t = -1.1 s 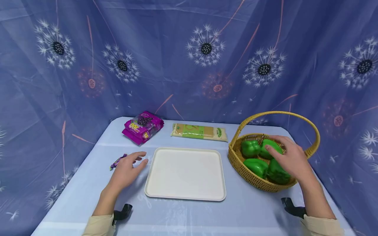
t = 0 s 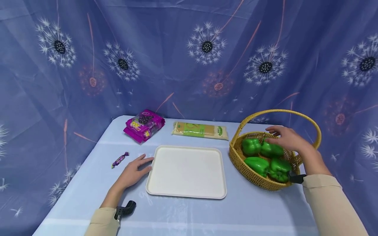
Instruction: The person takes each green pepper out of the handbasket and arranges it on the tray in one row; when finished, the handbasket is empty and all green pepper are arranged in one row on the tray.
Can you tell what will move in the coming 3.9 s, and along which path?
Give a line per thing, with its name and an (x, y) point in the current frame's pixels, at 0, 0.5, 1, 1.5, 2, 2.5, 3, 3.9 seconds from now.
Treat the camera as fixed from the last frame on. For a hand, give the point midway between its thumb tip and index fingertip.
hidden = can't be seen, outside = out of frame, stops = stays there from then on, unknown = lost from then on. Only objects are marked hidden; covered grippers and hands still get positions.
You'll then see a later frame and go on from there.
right hand: (267, 136) (266, 138) (266, 141) (263, 141) (265, 145) (265, 140) stops

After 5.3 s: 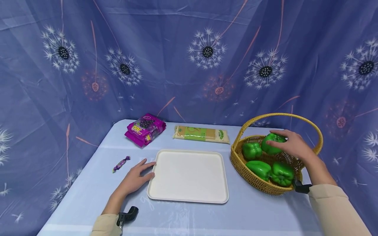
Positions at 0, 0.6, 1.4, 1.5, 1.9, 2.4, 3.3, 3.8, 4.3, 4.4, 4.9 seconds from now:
green bell pepper: (273, 144) (268, 145) (244, 155) (240, 155) (216, 153) (194, 149) (176, 149) (169, 148) (164, 149) stops
right hand: (272, 138) (265, 139) (238, 153) (234, 153) (209, 152) (187, 147) (170, 146) (163, 146) stops

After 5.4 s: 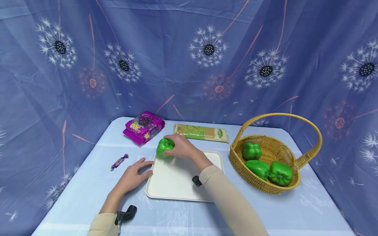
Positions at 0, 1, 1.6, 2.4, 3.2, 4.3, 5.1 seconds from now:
green bell pepper: (252, 151) (252, 151) (252, 151) (252, 151) (252, 151) (253, 152) (260, 149)
right hand: (162, 146) (163, 142) (177, 139) (205, 142) (240, 146) (255, 156) (265, 139)

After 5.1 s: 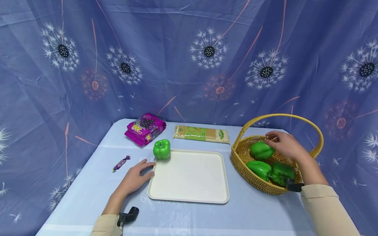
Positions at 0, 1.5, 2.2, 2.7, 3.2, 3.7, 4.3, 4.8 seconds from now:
right hand: (266, 140) (258, 150) (256, 144) (257, 144) stops

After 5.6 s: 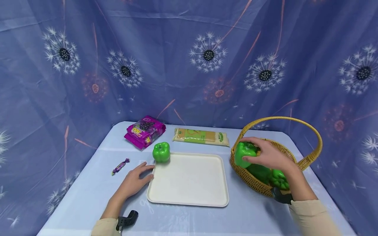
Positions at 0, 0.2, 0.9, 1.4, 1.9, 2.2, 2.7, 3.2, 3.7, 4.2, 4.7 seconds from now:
green bell pepper: (245, 154) (241, 157) (218, 156) (207, 154) (195, 153) (192, 153) (184, 152) (181, 152) stops
right hand: (243, 151) (238, 154) (214, 155) (201, 152) (190, 151) (188, 150) (180, 150) (177, 149) (175, 148) (175, 149) (178, 146)

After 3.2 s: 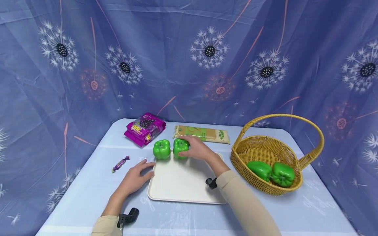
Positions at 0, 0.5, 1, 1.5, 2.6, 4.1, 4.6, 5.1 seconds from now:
green bell pepper: (259, 170) (259, 170) (259, 170) (259, 170) (259, 170) (260, 170) (260, 161) (261, 165)
right hand: (178, 147) (176, 146) (176, 146) (178, 144) (212, 144) (253, 158) (259, 148) (256, 149)

